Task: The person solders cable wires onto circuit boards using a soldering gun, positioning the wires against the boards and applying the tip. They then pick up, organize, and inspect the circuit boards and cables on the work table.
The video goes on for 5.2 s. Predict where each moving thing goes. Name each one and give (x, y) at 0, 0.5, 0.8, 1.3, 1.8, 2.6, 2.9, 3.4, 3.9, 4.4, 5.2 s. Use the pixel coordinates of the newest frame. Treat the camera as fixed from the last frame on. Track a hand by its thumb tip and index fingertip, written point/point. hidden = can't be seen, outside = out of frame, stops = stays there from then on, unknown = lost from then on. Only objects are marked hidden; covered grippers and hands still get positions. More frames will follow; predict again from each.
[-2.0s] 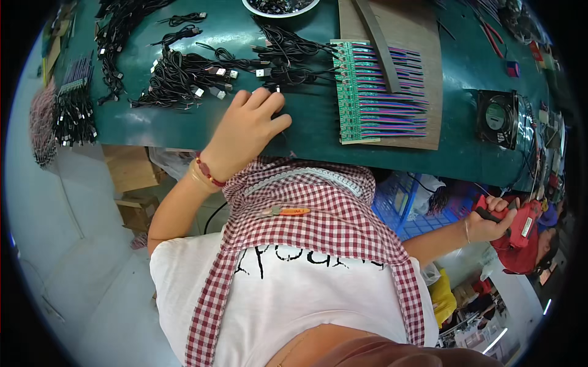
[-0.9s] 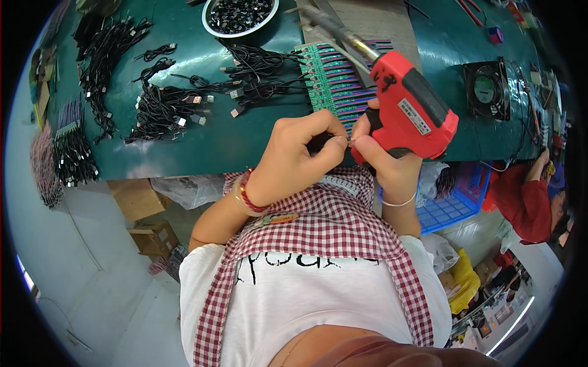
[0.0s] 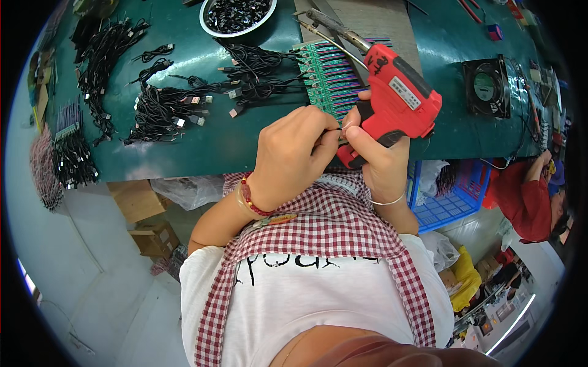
red soldering gun: (397, 92) (396, 98) (401, 99) (415, 159) (402, 166) (406, 170) (406, 172) (398, 170) (412, 167) (442, 145) (411, 95)
coiled black USB cable: (325, 133) (334, 132) (257, 130) (254, 125) (251, 121) (254, 120) (250, 114) (257, 112) (264, 110) (271, 109) (271, 109)
left hand: (332, 133)/(327, 130) (334, 134)/(331, 131) (326, 124)/(326, 120) (312, 96)/(309, 97) (310, 96)/(307, 98) (313, 95)/(308, 97) (316, 93)/(310, 92) (313, 93)/(310, 90) (312, 95)/(310, 94) (236, 68)/(240, 56) (314, 121)/(321, 118)
right hand: (350, 127)/(361, 96) (349, 129)/(353, 117) (357, 118)/(365, 105) (388, 174)/(394, 155) (372, 182)/(378, 169) (380, 182)/(386, 164) (380, 185)/(385, 167) (371, 186)/(376, 174) (384, 179)/(391, 157) (415, 154)/(416, 133) (366, 120)/(383, 87)

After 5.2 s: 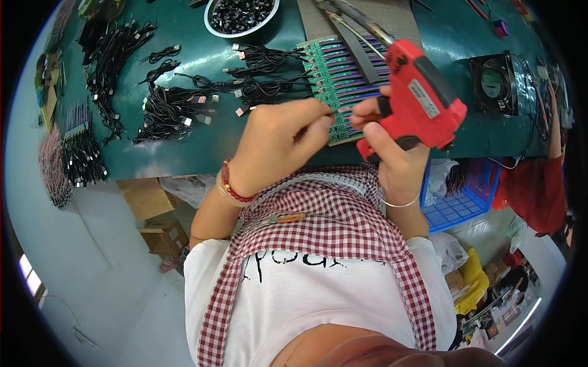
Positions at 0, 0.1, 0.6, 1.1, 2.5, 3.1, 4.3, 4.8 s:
red soldering gun: (418, 94) (410, 92) (388, 89) (396, 93) (420, 165) (409, 175) (411, 176) (420, 176)
coiled black USB cable: (301, 134) (311, 140) (323, 138) (345, 131) hidden hidden hidden hidden
left hand: (321, 119)/(328, 116) (327, 127)/(332, 126) (332, 133)/(329, 130) (336, 134)/(331, 132) (319, 99)/(319, 95) stops
right hand: (373, 118)/(390, 85) (360, 122)/(378, 83) (355, 123)/(356, 112) (355, 127)/(361, 119) (394, 180)/(400, 161) (382, 188)/(387, 177) (383, 188)/(389, 178) (393, 187)/(399, 170)

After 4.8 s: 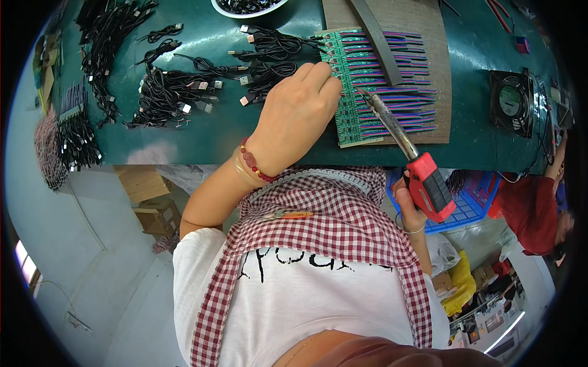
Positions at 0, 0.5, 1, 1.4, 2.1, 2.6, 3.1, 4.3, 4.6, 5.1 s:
red soldering gun: (426, 182) (425, 183) (417, 183) (420, 186) (420, 186) (415, 186) (415, 187) (414, 187) (413, 187) (418, 188)
right hand: (397, 189)/(405, 172) (395, 192)/(404, 171) (388, 192)/(393, 180) (385, 196)/(393, 186) (388, 195)/(396, 181) (382, 196)/(389, 187) stops

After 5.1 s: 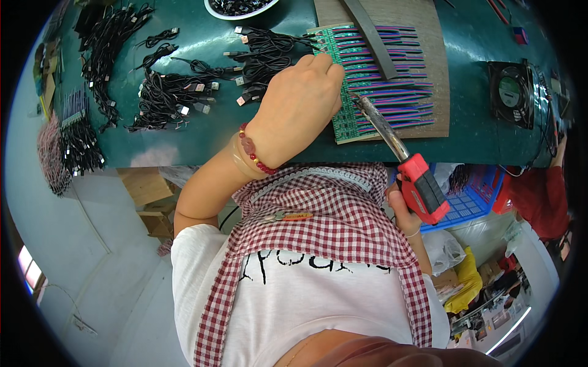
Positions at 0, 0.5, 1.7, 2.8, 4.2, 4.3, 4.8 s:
red soldering gun: (420, 183) (413, 183) (408, 181) (540, 170) (507, 147) (505, 145) (438, 137)
coiled black USB cable: (202, 67) (202, 67) (202, 67) (202, 67) (246, 139) (256, 132) (310, 145)
left hand: (330, 89)/(326, 86) (332, 89)/(328, 84) (328, 88)/(325, 84) (337, 91)/(340, 82) (260, 135)/(224, 111) (247, 131)/(205, 117) (321, 141)/(309, 137)
right hand: (386, 195)/(393, 186) (381, 193)/(389, 185) (377, 194)/(385, 179) (532, 162)/(530, 157) (483, 155)/(478, 123) (482, 152)/(477, 122) (385, 157)/(408, 120)

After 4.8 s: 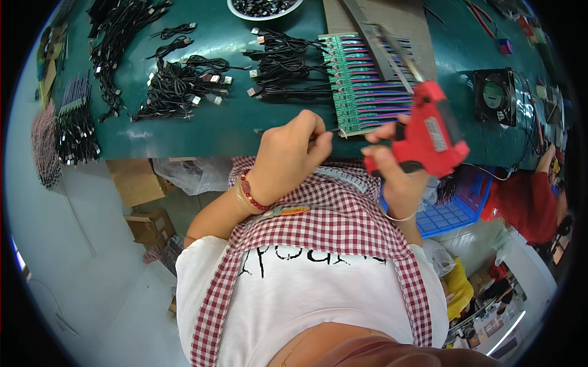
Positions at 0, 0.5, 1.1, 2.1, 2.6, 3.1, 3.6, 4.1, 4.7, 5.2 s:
red soldering gun: (430, 128) (407, 122) (418, 109) (410, 114) (407, 104) (447, 154) (415, 176) (406, 180) (408, 181) (413, 183)
coiled black USB cable: (314, 139) (329, 146) (318, 138) (327, 142) (333, 141) (262, 104) stops
left hand: (323, 136)/(313, 131) (340, 149)/(337, 136) (339, 136)/(329, 134) (349, 143)/(345, 144) (340, 135)/(339, 132) (335, 103)/(331, 101) stops
right hand: (384, 148)/(403, 116) (359, 143)/(377, 110) (373, 132)/(387, 104) (362, 140)/(375, 102) (361, 134)/(377, 103) (419, 164)/(423, 142) (388, 189)/(394, 172) (379, 190)/(383, 182) (380, 191)/(386, 182) (384, 193)/(390, 180)

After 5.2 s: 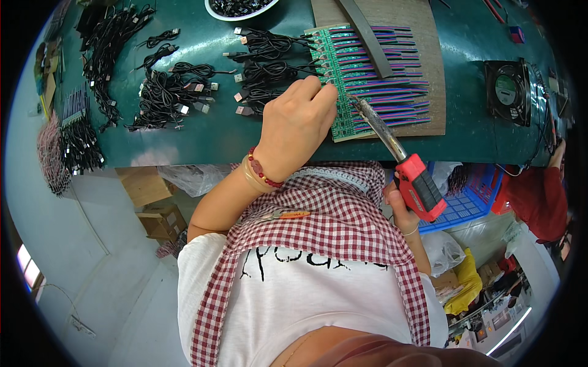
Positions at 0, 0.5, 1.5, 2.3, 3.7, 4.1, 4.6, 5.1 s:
red soldering gun: (418, 183) (414, 185) (420, 186) (461, 169) (422, 110) (420, 108) (429, 109) (444, 173)
coiled black USB cable: (253, 108) (253, 108) (253, 108) (269, 113) stops
coiled black USB cable: (196, 70) (196, 70) (196, 70) (220, 63) (335, 141) (356, 143) (258, 143) (255, 123)
left hand: (329, 101)/(325, 104) (329, 100)/(327, 98) (329, 105)/(330, 99) (216, 68)/(216, 62) (347, 136)/(341, 131) (347, 143)/(348, 137) (341, 135)/(343, 129) (331, 107)/(328, 105)
right hand: (387, 193)/(394, 179) (384, 194)/(389, 186) (387, 194)/(392, 183) (434, 168)/(438, 146) (363, 141)/(376, 116) (373, 140)/(386, 109) (383, 131)/(393, 118) (414, 188)/(418, 162)

